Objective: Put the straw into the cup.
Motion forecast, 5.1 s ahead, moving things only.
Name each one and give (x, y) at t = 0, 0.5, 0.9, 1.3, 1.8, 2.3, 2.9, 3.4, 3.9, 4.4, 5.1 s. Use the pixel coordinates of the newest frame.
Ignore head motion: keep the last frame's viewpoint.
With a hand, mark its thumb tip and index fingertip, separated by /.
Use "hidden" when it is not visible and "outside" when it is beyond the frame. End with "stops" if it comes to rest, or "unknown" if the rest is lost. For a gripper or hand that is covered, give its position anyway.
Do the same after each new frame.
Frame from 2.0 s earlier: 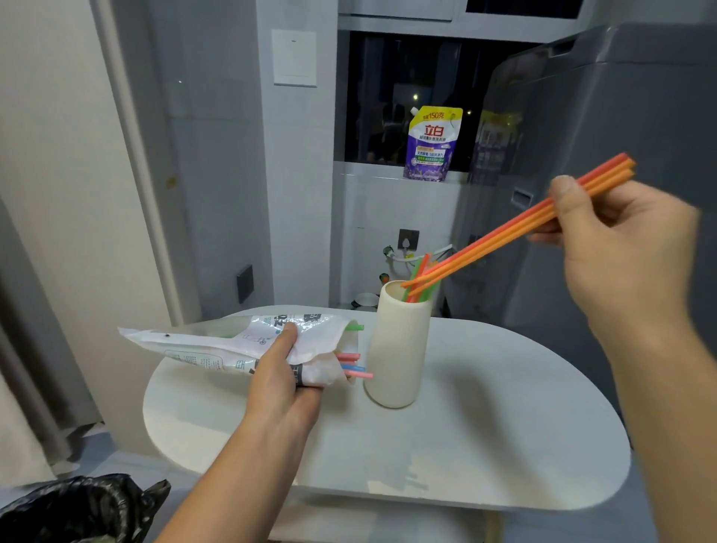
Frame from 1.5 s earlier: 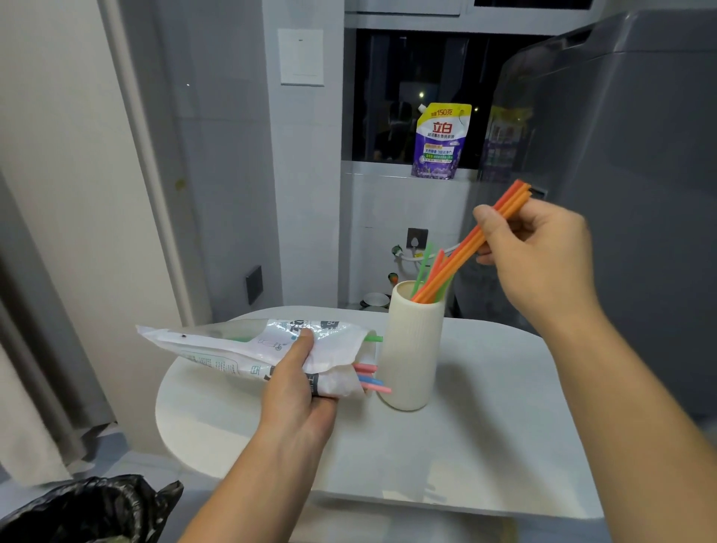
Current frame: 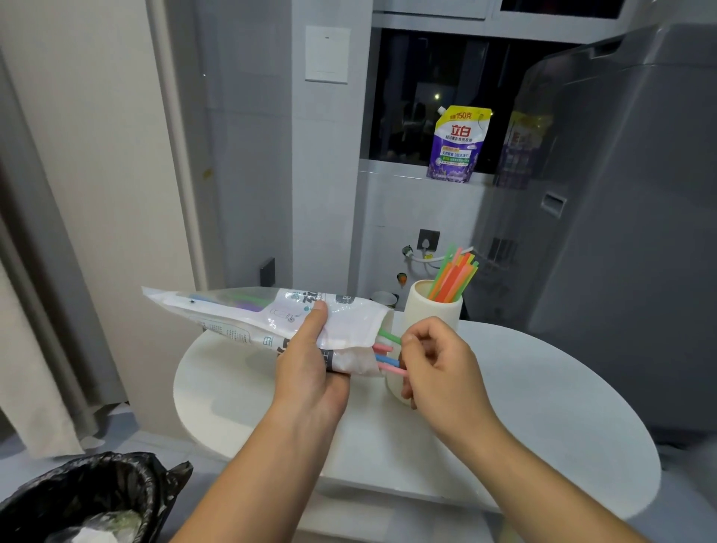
white and clear plastic straw bag: (280, 325) (278, 319) (270, 319) (263, 321) (258, 322) (260, 323) (254, 325) (256, 327) (257, 331) (251, 333) (267, 333)
bunch of green, blue and pink straws: (308, 335) (306, 332) (305, 333) (315, 333) (334, 336) (340, 338) (368, 327) (387, 331) (419, 315) (466, 286) (561, 240)
bunch of purple, blue and yellow straws: hidden hidden hidden hidden hidden hidden (289, 329) (291, 329) (290, 333) (299, 336) (311, 341)
left hand: (325, 295)/(328, 305) (327, 300)/(330, 299) (322, 300)/(318, 299) (316, 298)/(312, 297) (312, 297)/(306, 295) (313, 295)/(308, 297) (300, 301)/(296, 302) (305, 302)/(303, 302) (306, 298)/(308, 300) (297, 299)/(301, 299) (312, 307)/(314, 308)
right hand: (406, 337)/(403, 348) (388, 335)/(389, 330) (392, 336)/(385, 344) (396, 340)/(392, 343) (402, 337)/(399, 345) (403, 327)/(400, 342) (434, 311)/(434, 333) (424, 312)/(420, 329) (445, 288)/(441, 324) (494, 251)/(481, 268) (582, 200)/(576, 218)

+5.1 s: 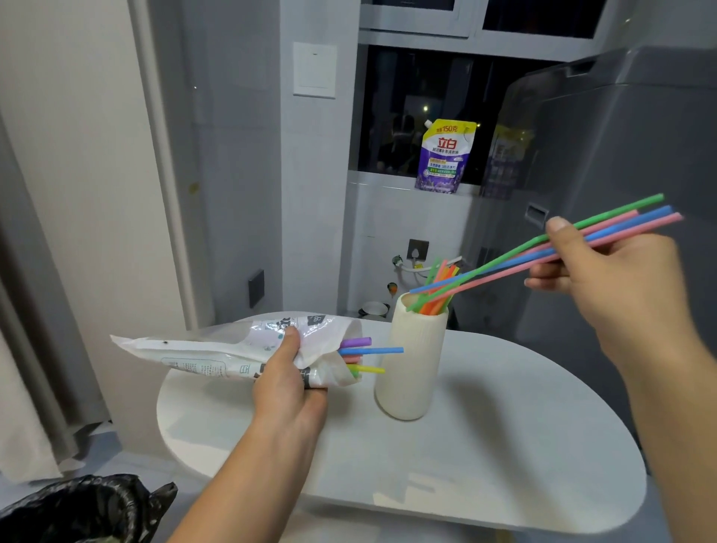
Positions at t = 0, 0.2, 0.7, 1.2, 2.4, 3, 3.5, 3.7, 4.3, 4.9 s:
white and clear plastic straw bag: (252, 349) (256, 349) (260, 350) (264, 350) (266, 345) (261, 338) (266, 337) (258, 336) (256, 344) (248, 349)
bunch of green, blue and pink straws: (538, 254) (530, 243) (508, 226) (468, 250) (429, 300) stops
bunch of purple, blue and yellow straws: (297, 356) (302, 357) (306, 356) (310, 356) (307, 352) (309, 347) (335, 350) (356, 348) (382, 334) (422, 313)
pair of thick pink and green straws: hidden hidden hidden hidden hidden hidden hidden (296, 336) (311, 337) (313, 333)
left hand: (297, 322)/(300, 323) (301, 325)/(302, 324) (306, 322)/(302, 319) (311, 324)/(311, 321) (309, 319)/(315, 321) (309, 314)/(310, 314) (317, 314)/(318, 314) (309, 314)/(308, 314) (310, 307)/(313, 319) (289, 325)/(323, 323)
right hand: (556, 216)/(551, 233) (539, 202)/(535, 225) (511, 181)/(517, 203) (465, 211)/(477, 227) (399, 312)/(403, 338) (394, 339)/(395, 339) (376, 357)/(378, 346) (396, 350)/(396, 344) (424, 316)/(410, 327) (467, 285)/(451, 297)

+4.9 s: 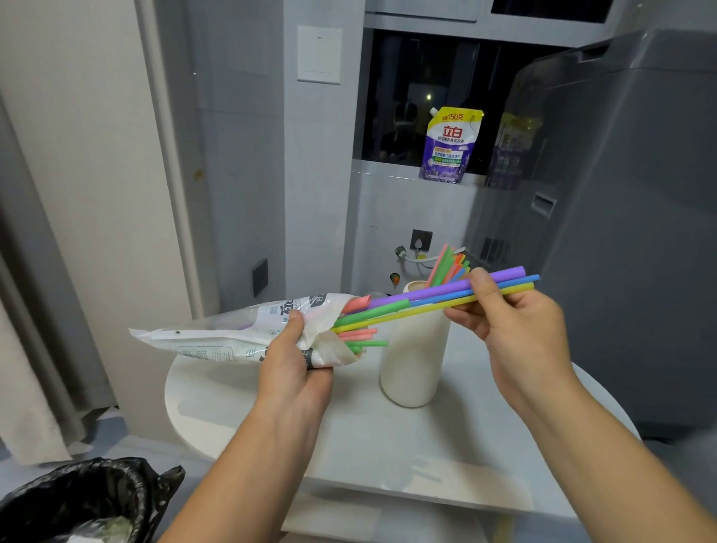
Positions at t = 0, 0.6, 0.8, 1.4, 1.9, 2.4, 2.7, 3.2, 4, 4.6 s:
white and clear plastic straw bag: (257, 335) (241, 337) (248, 336) (283, 340) (286, 342) (290, 344) (286, 343) (281, 338) (277, 327) (265, 327)
bunch of purple, blue and yellow straws: (431, 300) (503, 268) (537, 252) (541, 239) (487, 264) (450, 285) (441, 294) stops
pair of thick pink and green straws: (320, 320) (300, 326) (309, 326) (344, 341) (350, 342) (353, 345) (352, 345) (350, 337) (347, 338) (391, 326)
bunch of thin pink and green straws: (288, 346) (269, 346) (277, 347) (310, 354) (313, 357) (316, 358) (313, 358) (310, 352) (309, 343) (297, 341)
left hand: (297, 312)/(330, 310) (290, 311)/(303, 312) (298, 312)/(315, 310) (325, 322)/(332, 323) (332, 325)/(334, 321) (332, 325)/(340, 324) (331, 325)/(334, 324) (325, 309)/(335, 321) (326, 312)/(329, 310) (312, 310)/(312, 309)
right hand: (478, 272)/(461, 284) (565, 237)/(549, 252) (593, 216)/(577, 233) (571, 198)/(560, 211) (512, 230)/(506, 239) (462, 248)/(464, 266) (443, 266)/(466, 248) (477, 254)/(471, 269) (407, 332)/(406, 336) (430, 320)/(432, 320)

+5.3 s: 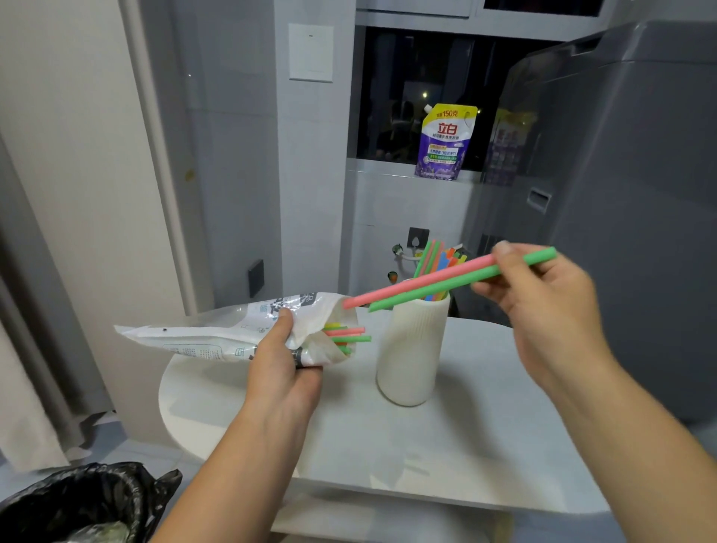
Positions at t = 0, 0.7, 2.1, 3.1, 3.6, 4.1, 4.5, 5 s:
white and clear plastic straw bag: (250, 333) (267, 336) (265, 328) (263, 330) (270, 330) (275, 332) (257, 332) (239, 334)
pair of thick pink and green straws: (448, 280) (473, 261) (411, 293) (411, 293) (411, 293) (411, 293) hidden hidden
bunch of thin pink and green straws: (272, 341) (291, 347) (298, 340) (353, 332) (356, 339) (361, 337) (410, 305) (471, 274)
bunch of green and orange straws: hidden hidden hidden (275, 339) (282, 344) (288, 344) (269, 342) (252, 342)
left hand: (296, 309)/(302, 310) (313, 318)/(313, 316) (310, 309)/(322, 314) (309, 310)/(315, 311) (315, 310)/(320, 311) (321, 309)/(326, 308) (302, 308)/(304, 304) (287, 307)/(291, 303)
right hand: (502, 243)/(494, 250) (499, 219)/(499, 230) (359, 347)/(365, 353) (408, 310)/(407, 323) (389, 323)/(395, 328) (396, 319)/(390, 329) (445, 275)/(435, 314) (521, 234)/(500, 253)

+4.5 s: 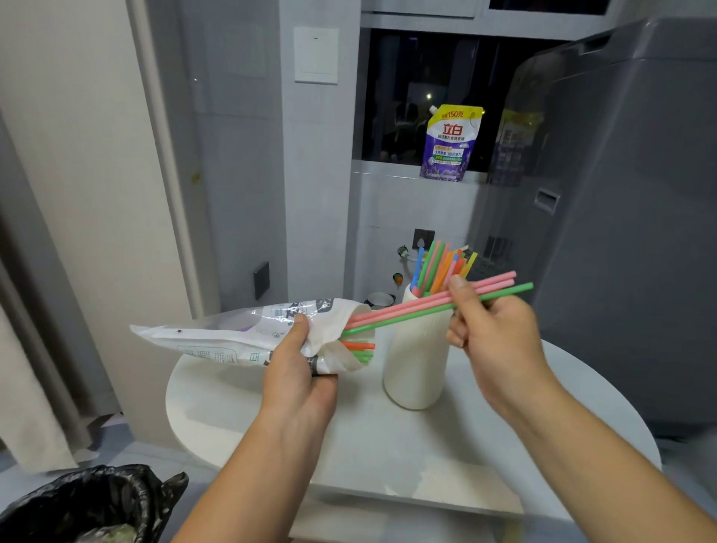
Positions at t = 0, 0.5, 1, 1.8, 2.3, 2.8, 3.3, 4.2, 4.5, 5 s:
white and clear plastic straw bag: (263, 336) (245, 337) (265, 339) (286, 342) (293, 345) (295, 345) (293, 343) (289, 340) (283, 333) (262, 308)
bunch of thin pink and green straws: (418, 308) (481, 277) (555, 240) (570, 211) (516, 199) (508, 196) (448, 260) (436, 285) stops
bunch of green and orange straws: (276, 346) (258, 346) (276, 348) (296, 352) (302, 353) (305, 354) (303, 353) (300, 350) (299, 342) (299, 329)
left hand: (308, 312)/(310, 308) (293, 310)/(297, 306) (310, 317)/(314, 315) (328, 323)/(329, 317) (338, 326)/(339, 320) (340, 327)/(340, 321) (338, 327)/(338, 321) (337, 320)/(344, 315) (329, 312)/(339, 315) (326, 300)/(321, 289)
right hand: (453, 278)/(443, 317) (530, 236)/(509, 256) (604, 195)/(579, 220) (601, 153)/(595, 186) (529, 140)/(534, 172) (515, 140)/(529, 163) (439, 222)/(455, 236) (443, 275)/(435, 278) (394, 339)/(389, 369) (410, 341)/(387, 365)

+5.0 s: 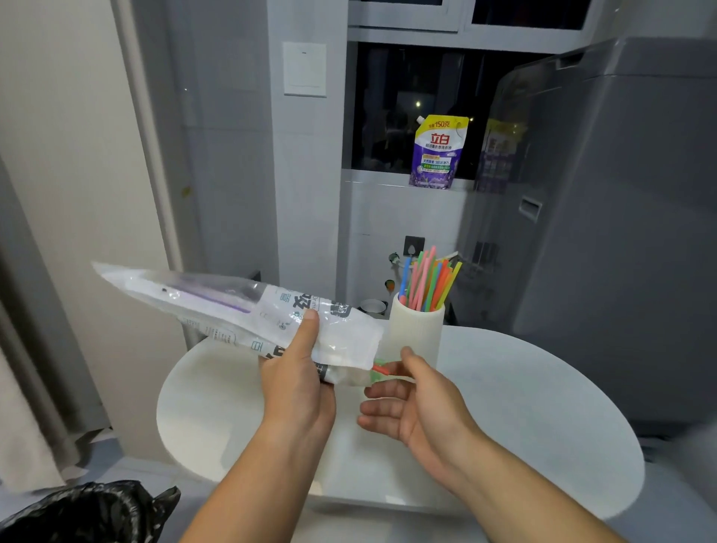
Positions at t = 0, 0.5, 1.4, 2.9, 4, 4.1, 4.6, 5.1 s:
white and clear plastic straw bag: (252, 320) (248, 321) (260, 354) (243, 358) (270, 360) stops
bunch of green and orange straws: (289, 339) (301, 346) (356, 356) (448, 296) (523, 233) (510, 238) (512, 227) (470, 242)
left hand: (315, 311)/(310, 300) (314, 318)/(308, 311) (302, 328)/(303, 327) (291, 325)/(291, 324) (318, 335)/(313, 334) stops
right hand: (397, 349)/(375, 373) (384, 359)/(374, 375) (417, 329)/(416, 346) (488, 255)/(470, 275) (556, 185)/(540, 211) (541, 188)/(528, 214) (544, 170)/(536, 193) (475, 201)/(478, 224)

